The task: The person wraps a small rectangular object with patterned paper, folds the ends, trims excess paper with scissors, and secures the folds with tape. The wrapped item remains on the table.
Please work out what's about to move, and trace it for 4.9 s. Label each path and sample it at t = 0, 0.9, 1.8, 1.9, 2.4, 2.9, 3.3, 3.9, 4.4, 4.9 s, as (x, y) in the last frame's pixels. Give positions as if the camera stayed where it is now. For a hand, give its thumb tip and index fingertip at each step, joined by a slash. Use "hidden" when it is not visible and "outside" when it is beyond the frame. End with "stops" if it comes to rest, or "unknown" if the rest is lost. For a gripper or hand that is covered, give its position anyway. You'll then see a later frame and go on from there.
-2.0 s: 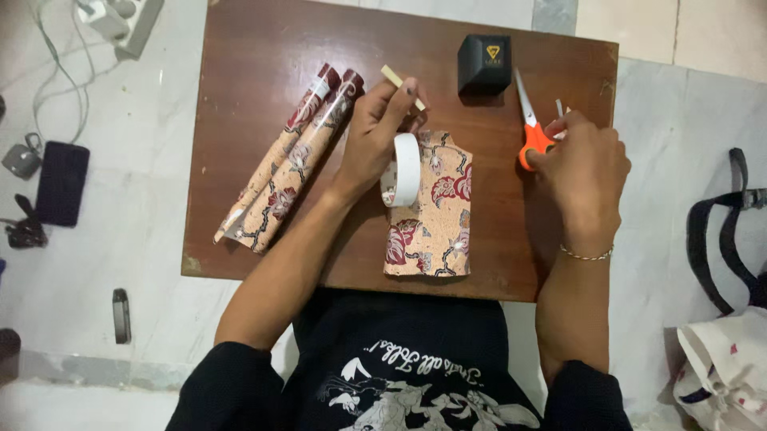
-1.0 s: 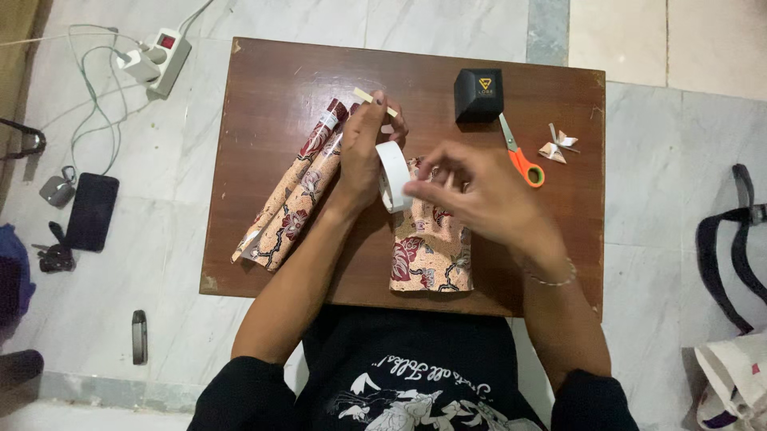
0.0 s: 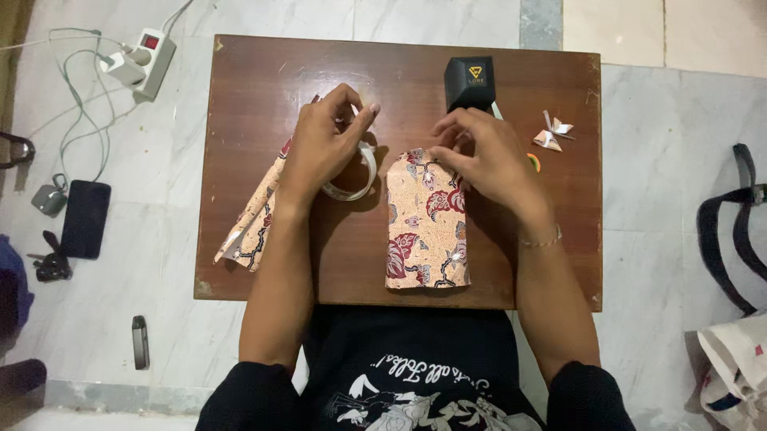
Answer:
cut strip of white tape: (356, 111) hidden (426, 155) (428, 160) (435, 154) (443, 149) (438, 156) (435, 161) (439, 157) (450, 159)
left hand: (373, 106)/(369, 113) (412, 144)/(406, 138) (416, 157)/(413, 146) (419, 159)/(419, 149) (428, 164)/(416, 158) (426, 220)/(416, 172) (423, 219)/(402, 178) (423, 237)/(379, 188) (431, 242)/(392, 180) (439, 238)/(391, 169)
right hand: (432, 153)/(437, 134) (425, 202)/(433, 173) (433, 183)/(438, 167) (433, 170)/(438, 156) (444, 152)/(447, 149) (456, 148)/(458, 144) (446, 151)/(448, 149) (438, 154)/(442, 152) (449, 154)/(451, 152) (467, 162)/(474, 153)

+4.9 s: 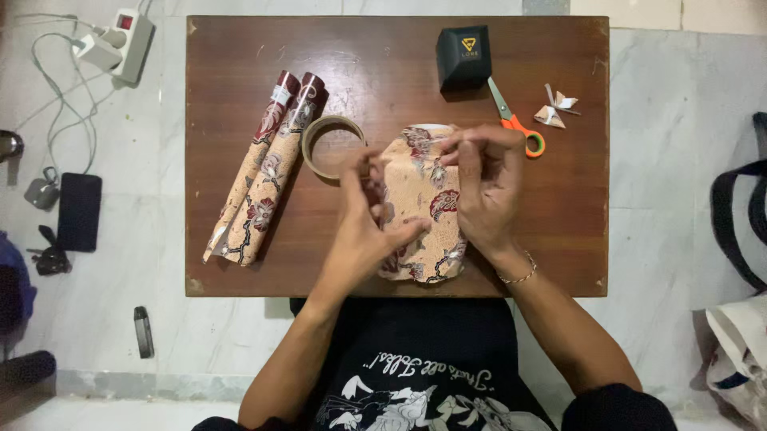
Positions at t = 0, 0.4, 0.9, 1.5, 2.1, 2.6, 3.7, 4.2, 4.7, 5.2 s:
package wrapped in patterned paper: (421, 204) (423, 204) (413, 214) (417, 224) (413, 225) (420, 229) (422, 228) (421, 226) stops
cut strip of white tape: (440, 136) (446, 213) (438, 252) (436, 254) (434, 254) (450, 259) (445, 251) (443, 249) stops
left hand: (431, 223)/(378, 148) (429, 260)/(388, 208) (419, 267)/(423, 226) (422, 270)/(428, 235) (420, 270)/(425, 235) (417, 271)/(430, 239) (420, 270)/(430, 238) (417, 269)/(429, 237) (416, 266)/(425, 227) (414, 270)/(428, 230)
right hand: (458, 139)/(467, 129) (469, 208)/(496, 193) (452, 249)/(471, 238) (457, 262)/(460, 258) (452, 260)/(454, 259) (455, 253)/(452, 268) (459, 259)/(446, 258) (458, 252)/(444, 249) (471, 253)/(443, 243) (482, 261)/(444, 252)

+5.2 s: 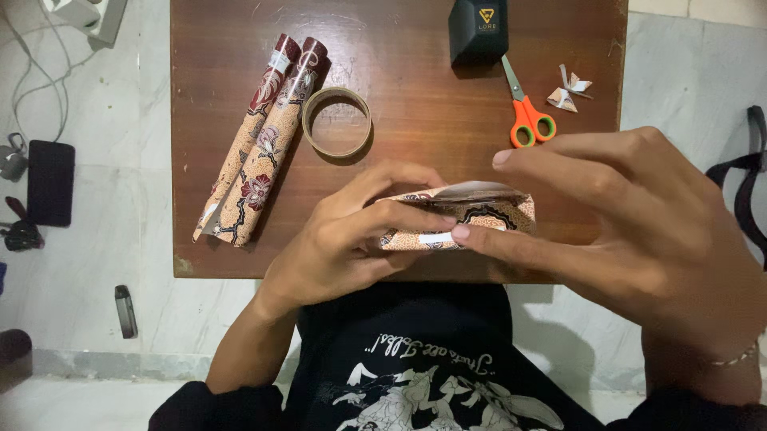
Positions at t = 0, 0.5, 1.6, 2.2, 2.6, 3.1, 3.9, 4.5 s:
package wrapped in patterned paper: (454, 217) (452, 221) (444, 211) (439, 201) (457, 213) (466, 216) stops
cut strip of white tape: (457, 237) (454, 241) (450, 232) (447, 220) (457, 230) hidden hidden hidden
left hand: (423, 261)/(444, 220) (425, 264)/(434, 229) (422, 259)/(416, 230) (426, 236)/(420, 215) (424, 257)/(444, 212) (423, 269)/(452, 218) (429, 275)/(463, 223) (433, 276)/(460, 226)
right hand: (501, 255)/(464, 246) (531, 271)/(515, 240) (446, 300)/(440, 243) (471, 227)/(496, 205) (447, 262)/(447, 241) (447, 277)/(448, 256) (458, 262)/(453, 255) (454, 251)/(453, 243)

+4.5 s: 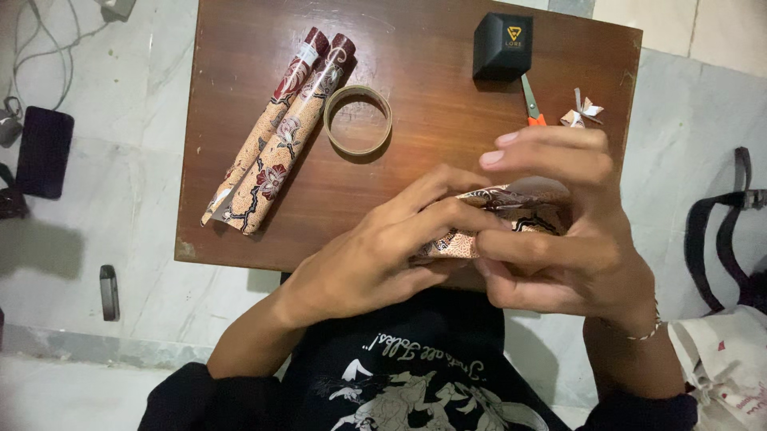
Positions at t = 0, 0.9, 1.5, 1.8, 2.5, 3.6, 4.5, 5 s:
package wrapped in patterned paper: (494, 223) (485, 217) (480, 210) (482, 215) (421, 148) (683, 185) (635, 239) (628, 230)
cut strip of white tape: hidden hidden (496, 234) (507, 214) (463, 103) (728, 209) hidden hidden
left hand: (457, 281)/(493, 232) (451, 269)/(478, 209) (450, 260)/(474, 209) (458, 255)/(479, 187) (378, 166)/(388, 76) (610, 255)/(721, 192) (561, 300)/(660, 254) (558, 306)/(646, 251)
right hand: (479, 258)/(484, 248) (469, 256)/(476, 239) (468, 250)/(471, 229) (474, 238)/(474, 215) (448, 168)/(455, 124) (628, 210)/(704, 197) (564, 286)/(608, 296) (565, 277)/(599, 289)

